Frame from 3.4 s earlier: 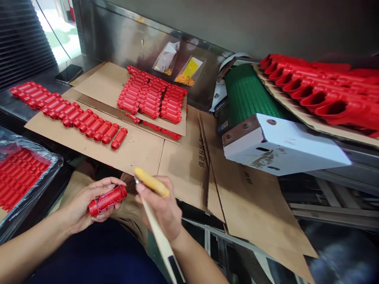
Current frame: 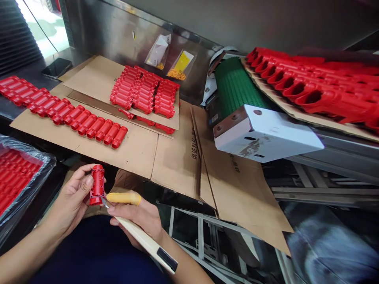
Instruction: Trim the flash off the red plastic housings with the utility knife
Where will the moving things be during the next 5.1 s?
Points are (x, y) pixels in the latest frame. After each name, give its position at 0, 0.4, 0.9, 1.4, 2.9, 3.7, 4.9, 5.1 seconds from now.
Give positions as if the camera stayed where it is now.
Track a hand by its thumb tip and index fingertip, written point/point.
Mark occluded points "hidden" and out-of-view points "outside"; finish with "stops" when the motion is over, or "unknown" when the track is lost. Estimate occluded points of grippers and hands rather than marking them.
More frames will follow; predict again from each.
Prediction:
utility knife with cream handle: (142, 237) (146, 233) (140, 241) (139, 241) (143, 234) (141, 237) (139, 225) (139, 228)
red plastic housing: (97, 185) (96, 186) (99, 191) (99, 192) (95, 183) (94, 182) (102, 187) (102, 187)
left hand: (97, 175)/(98, 167) (97, 183)/(90, 178) (103, 176)/(109, 173) (106, 178)/(111, 174) (97, 183)/(88, 174) (93, 178)/(86, 170) (107, 189)/(101, 187) (107, 190)/(102, 187)
right hand: (112, 221)/(105, 211) (121, 208)/(117, 198) (108, 224)/(100, 216) (106, 227)/(98, 222) (117, 206)/(112, 197) (116, 204)/(109, 201) (114, 201)/(109, 192) (115, 200)/(109, 192)

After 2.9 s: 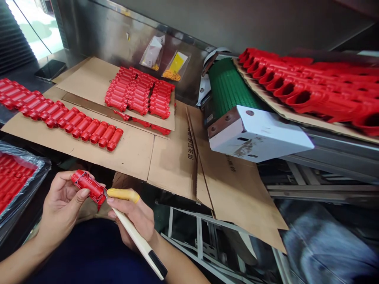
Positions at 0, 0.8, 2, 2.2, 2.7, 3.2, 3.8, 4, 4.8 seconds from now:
utility knife with cream handle: (137, 238) (136, 242) (134, 229) (134, 232) (162, 203) (146, 226) (143, 232) (142, 231) (138, 232)
red plastic housing: (89, 187) (88, 186) (96, 191) (96, 191) (97, 202) (87, 189) (85, 192) (88, 190) (86, 194)
left hand: (91, 187)/(82, 178) (87, 182)/(80, 174) (101, 193)/(95, 191) (102, 194)/(96, 192) (97, 187)/(99, 175) (95, 188)/(91, 180) (93, 194)/(88, 183) (95, 189)/(89, 180) (97, 195)/(84, 192)
right hand: (112, 211)/(106, 201) (111, 208)/(104, 206) (108, 205)/(103, 196) (109, 204)/(103, 196) (127, 184)/(121, 182) (118, 203)/(112, 191) (115, 205)/(111, 200) (114, 205)/(109, 200) (114, 204)/(107, 195)

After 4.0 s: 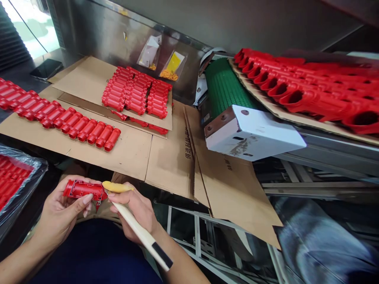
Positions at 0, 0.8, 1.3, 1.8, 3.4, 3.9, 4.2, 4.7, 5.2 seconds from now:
utility knife with cream handle: (140, 231) (135, 232) (168, 201) (180, 181) hidden hidden hidden (120, 222) (124, 221)
red plastic housing: (85, 191) (83, 195) (91, 191) (106, 168) (118, 141) stops
red plastic housing: hidden hidden hidden hidden hidden (88, 176) (89, 173) (80, 184) (83, 184)
left hand: (92, 190)/(86, 180) (95, 196)/(81, 192) (97, 192)/(92, 182) (114, 166)/(108, 154) unknown
right hand: (112, 206)/(107, 200) (112, 205)/(104, 195) (142, 180)/(139, 177) (160, 161)/(159, 158) unknown

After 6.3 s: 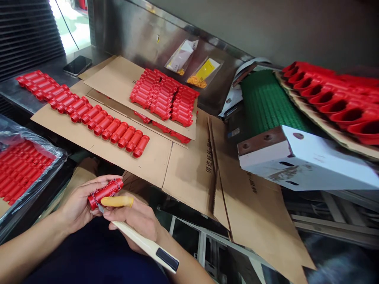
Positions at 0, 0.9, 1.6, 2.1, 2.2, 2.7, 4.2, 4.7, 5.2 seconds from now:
utility knife with cream handle: (141, 241) (145, 237) (152, 233) (155, 210) (154, 200) (147, 219) (170, 194) (156, 235) (155, 235)
red plastic housing: (105, 193) (99, 183) (100, 184) (104, 186) (104, 186) (108, 189) (107, 199) (99, 185) (100, 188)
left hand: (108, 182)/(117, 178) (101, 183)/(93, 177) (101, 183)/(93, 177) (100, 184)/(94, 172) (101, 187)/(96, 175) (105, 189)/(100, 182) (105, 184)/(109, 174) (103, 186)/(104, 178) (105, 190)/(106, 181)
right hand: (107, 223)/(100, 219) (122, 206)/(117, 197) (124, 207)/(121, 200) (124, 200)/(122, 195) (127, 195)/(124, 191) (122, 198)/(118, 190) (134, 183)/(129, 184) (125, 205)/(121, 193) (121, 208)/(117, 198)

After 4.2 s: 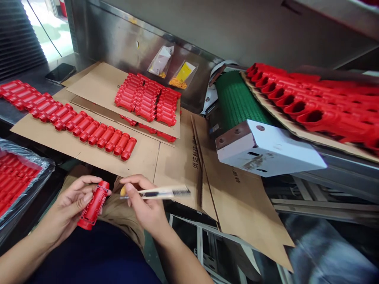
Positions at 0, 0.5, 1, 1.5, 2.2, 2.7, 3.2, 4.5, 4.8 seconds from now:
utility knife with cream handle: (157, 193) (143, 236) (142, 235) (143, 233) (150, 224) (136, 241) (165, 207) (191, 190) (161, 195)
red plastic housing: (94, 205) (85, 192) (87, 195) (84, 195) (88, 196) (86, 201) (90, 194) (137, 151) (137, 151)
red plastic housing: hidden hidden hidden hidden hidden hidden hidden (109, 112) (113, 193)
left hand: (93, 191)/(98, 180) (90, 193)/(92, 185) (93, 197)/(94, 188) (93, 197)/(88, 185) (98, 198)/(87, 189) (98, 201)/(87, 193) (99, 197)/(91, 187) (117, 120)/(113, 114) (112, 198)/(120, 186)
right hand: (122, 186)/(117, 188) (113, 210)/(108, 198) (109, 213)/(103, 203) (112, 211)/(108, 203) (118, 212)/(115, 204) (114, 209)/(107, 199) (141, 188)/(139, 184) (174, 167)/(168, 168) (131, 192)/(131, 190)

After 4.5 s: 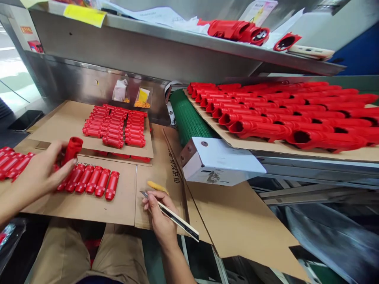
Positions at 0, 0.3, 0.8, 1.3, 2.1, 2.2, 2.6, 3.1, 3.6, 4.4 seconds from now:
utility knife with cream handle: (172, 216) (137, 236) (137, 273) outside outside outside outside outside (133, 265) outside
red plastic housing: (71, 154) (81, 251) (77, 258) (66, 255) (61, 252) (62, 253) (61, 253) (60, 257) (62, 255) (64, 254)
left hand: (79, 160)/(78, 153) (79, 259)/(92, 237) (60, 255)/(62, 260) (65, 255)/(67, 240) (55, 247)/(65, 220) (57, 245)/(66, 219) (57, 246)/(64, 227) (57, 248)/(65, 228) (59, 247)/(64, 228) (62, 245)/(67, 227)
right hand: (150, 193)/(146, 195) (102, 243)/(105, 238) (98, 258)/(98, 265) (87, 268)/(84, 270) outside outside outside outside (102, 259)/(100, 251) outside

